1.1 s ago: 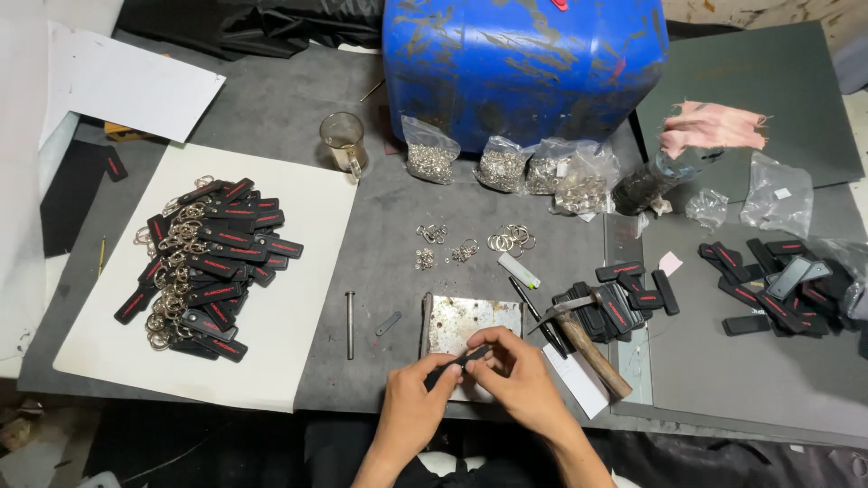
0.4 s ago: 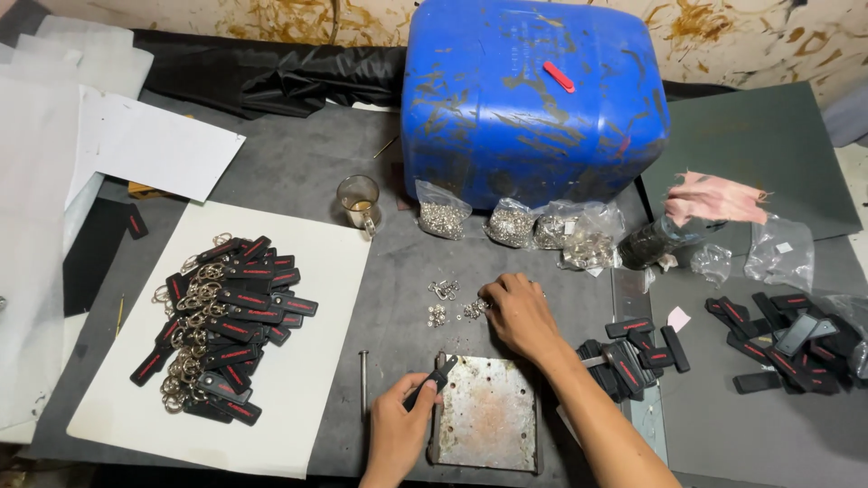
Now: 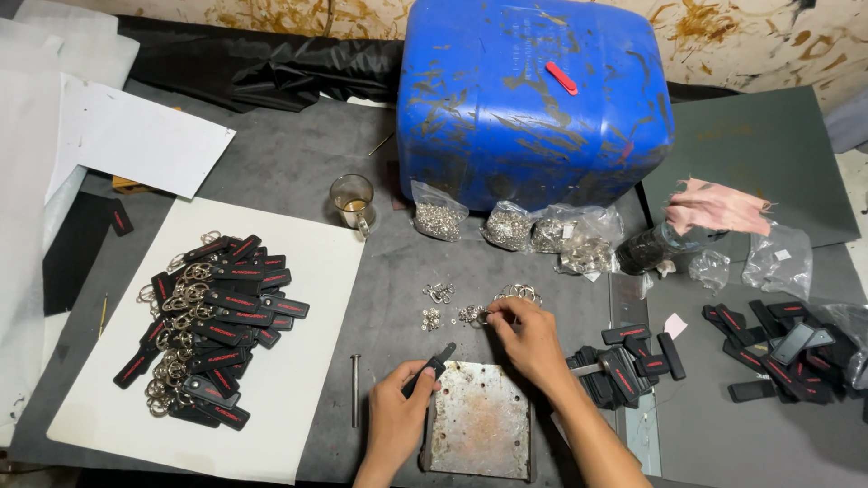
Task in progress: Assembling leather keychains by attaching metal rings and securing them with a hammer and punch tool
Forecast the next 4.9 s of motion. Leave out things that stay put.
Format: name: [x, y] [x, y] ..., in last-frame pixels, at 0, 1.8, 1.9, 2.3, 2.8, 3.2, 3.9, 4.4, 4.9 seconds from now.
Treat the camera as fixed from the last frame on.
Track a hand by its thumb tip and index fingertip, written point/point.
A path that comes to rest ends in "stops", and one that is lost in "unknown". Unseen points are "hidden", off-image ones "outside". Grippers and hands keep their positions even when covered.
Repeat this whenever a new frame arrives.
black leather tag with red lettering: [420, 380] [395, 379] [394, 381] [394, 377] [395, 379] [426, 402] [445, 439] [458, 457] [463, 448]
metal key ring: hidden hidden hidden hidden hidden [502, 374] [487, 421] [507, 446] [509, 444]
left hand: [430, 370]/[438, 374] [403, 371]/[412, 371] [401, 372]/[410, 372] [398, 372]/[407, 373] [401, 373]/[408, 374] [432, 396]/[440, 397] [458, 435]/[467, 438] [473, 452]/[480, 461] [472, 444]/[474, 445]

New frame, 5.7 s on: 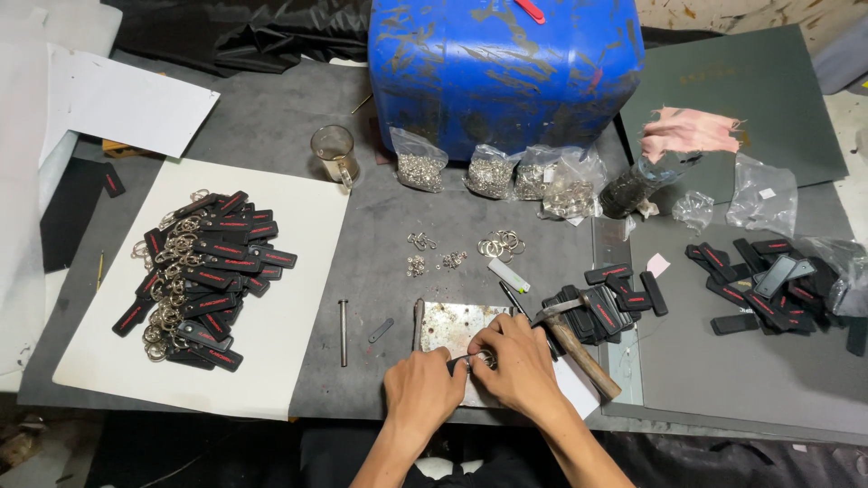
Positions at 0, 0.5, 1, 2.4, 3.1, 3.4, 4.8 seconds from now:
right hand: [474, 358]/[474, 356] [475, 360]/[472, 357] [488, 356]/[482, 350] [437, 284]/[429, 272] [428, 264]/[431, 267] [468, 314]/[471, 318] [471, 360]/[482, 352]

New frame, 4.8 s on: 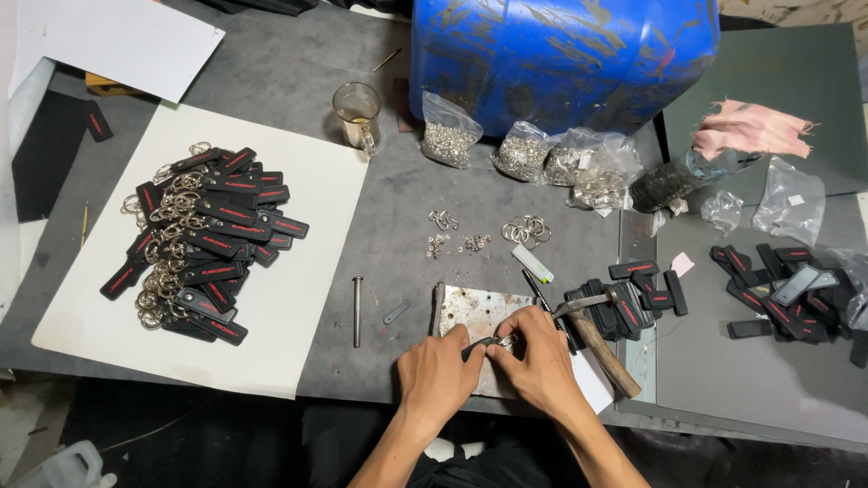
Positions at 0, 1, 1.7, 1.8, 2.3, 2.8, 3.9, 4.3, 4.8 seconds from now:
black leather tag with red lettering: [475, 348] [482, 355] [501, 367] [500, 367] [487, 356] [483, 350] [502, 359] hidden hidden
metal punch rod: [357, 312] [357, 312] [357, 312] [357, 312] [360, 304] [433, 318] [505, 349] [511, 355] [512, 362]
wooden-handled hammer: [597, 344] [597, 344] [597, 344] [597, 344] [597, 344] [597, 344] [597, 344] [592, 336] [622, 352]
left hand: [478, 347]/[461, 350] [476, 349]/[465, 351] [488, 365]/[489, 346] [487, 365]/[488, 347] [374, 311]/[350, 296] [440, 328]/[437, 323] [465, 341]/[491, 339] stops
right hand: [490, 347]/[502, 339] [504, 350]/[497, 335] [504, 365]/[501, 346] [502, 366]/[500, 346] [497, 360]/[500, 341] [489, 355]/[491, 335] [510, 356]/[515, 329] [596, 357]/[619, 345] [611, 377]/[619, 359]

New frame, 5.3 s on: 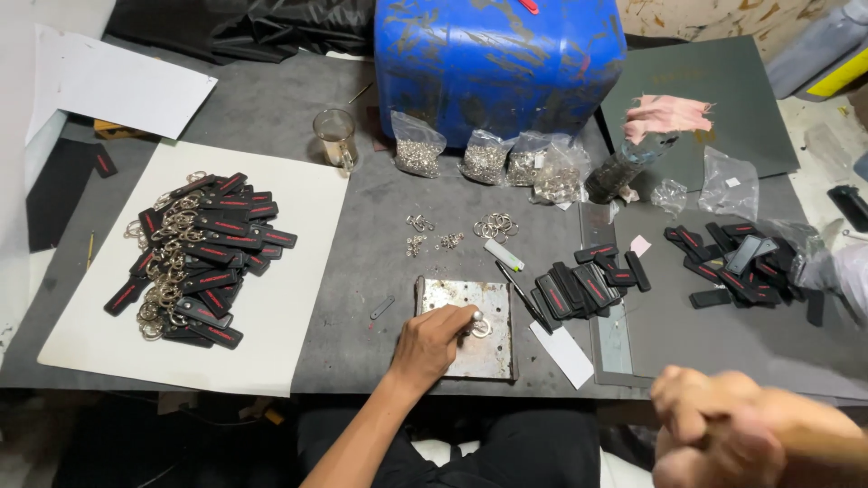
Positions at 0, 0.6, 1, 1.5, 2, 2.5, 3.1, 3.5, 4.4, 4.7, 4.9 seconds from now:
black leather tag with red lettering: hidden [455, 325] [455, 325] [460, 323] [471, 350] [473, 361] [452, 367] [451, 370] [380, 345] [321, 348] [275, 316]
metal key ring: [481, 327] [481, 327] [481, 327] [480, 331] [490, 338] [481, 360] [470, 361] [469, 365] [362, 325] [302, 339] [256, 319]
metal punch rod: [476, 319] [456, 308] [395, 296] [395, 313] stops
wooden-handled hammer: [726, 454] [576, 335] [564, 306] stops
left hand: [443, 323]/[471, 315] [456, 313]/[460, 304] [399, 308]/[394, 297] [456, 335]/[455, 317] [469, 358]/[474, 350] [468, 370]/[472, 367] [461, 369]/[466, 370] [461, 373]/[461, 382] [378, 335]/[387, 328] [314, 332]/[329, 333] [272, 318]/[279, 318]
right hand: [699, 418]/[684, 432] [574, 358]/[586, 346] [570, 324]/[582, 310] [552, 343]/[570, 320] [494, 352]/[492, 342] [484, 360]/[475, 362] [486, 353]/[459, 350] [475, 354]/[478, 373] [407, 358]/[403, 356] [366, 350]/[360, 351] [327, 318]/[322, 317]

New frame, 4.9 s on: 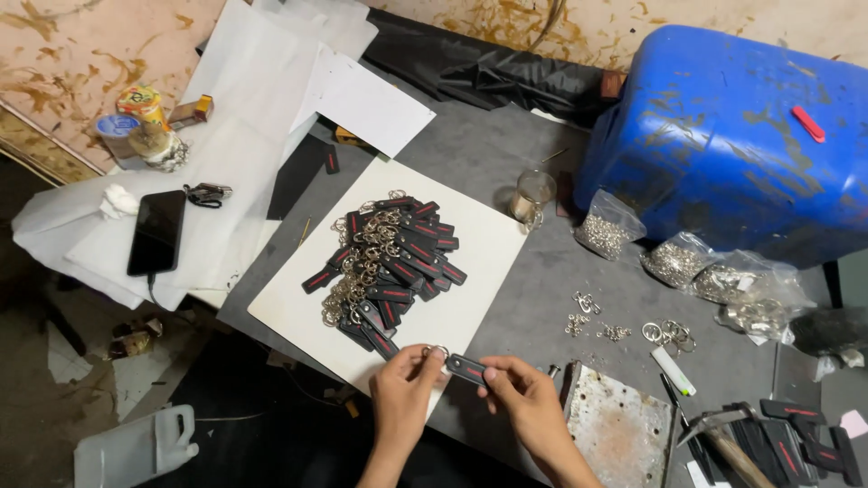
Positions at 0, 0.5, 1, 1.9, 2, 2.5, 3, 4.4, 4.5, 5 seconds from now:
black leather tag with red lettering: [787, 450] [787, 450] [787, 450] [790, 451] [783, 447] [722, 480] outside [501, 408] [522, 417] [557, 442]
left hand: [437, 354]/[440, 354] [366, 280]/[360, 263] [518, 393]/[527, 391] [639, 459]/[647, 455] [642, 459]/[649, 456] [648, 468]/[664, 460] [634, 478]/[666, 464] [495, 409]/[500, 400] [509, 416]/[515, 409] [550, 439]/[554, 431]
right hand: [484, 372]/[475, 367] [461, 286]/[457, 278] [547, 423]/[539, 414] [785, 467]/[788, 453] [774, 462]/[779, 448] outside outside [538, 392]/[533, 391] [548, 408]/[536, 404] [578, 435]/[571, 416]

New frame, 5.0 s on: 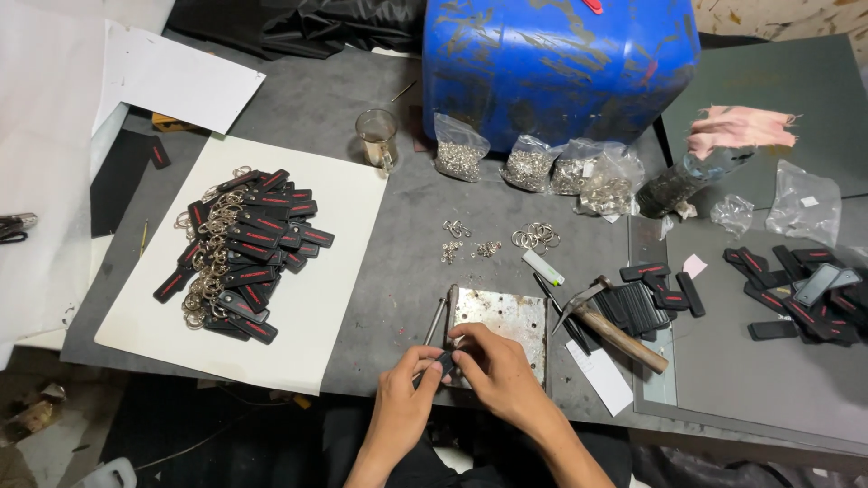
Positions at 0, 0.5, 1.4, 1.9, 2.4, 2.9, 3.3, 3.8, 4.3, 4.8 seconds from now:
black leather tag with red lettering: [437, 366] [438, 368] [447, 371] [455, 364] [457, 356] [434, 329] [424, 312] [451, 333] [470, 351] [475, 353]
small dark leather strip: hidden hidden hidden [481, 348] [489, 345] [456, 315] [449, 296] [476, 318] [497, 333] [498, 334]
left hand: [436, 365]/[444, 357] [440, 365]/[446, 361] [453, 372]/[458, 366] [459, 366]/[464, 362] [462, 357]/[467, 354] [440, 328]/[444, 324] [433, 314]/[436, 311] [457, 332]/[460, 327] [479, 347]/[478, 340] [479, 351]/[481, 342]
right hand: [458, 353]/[450, 338] [461, 353]/[448, 340] [468, 362]/[457, 344] [476, 356]/[468, 339] [481, 345]/[477, 329] [476, 261]/[478, 256] [480, 262]/[479, 264] [482, 346]/[479, 336] [488, 352]/[485, 350] [486, 353]/[487, 350]

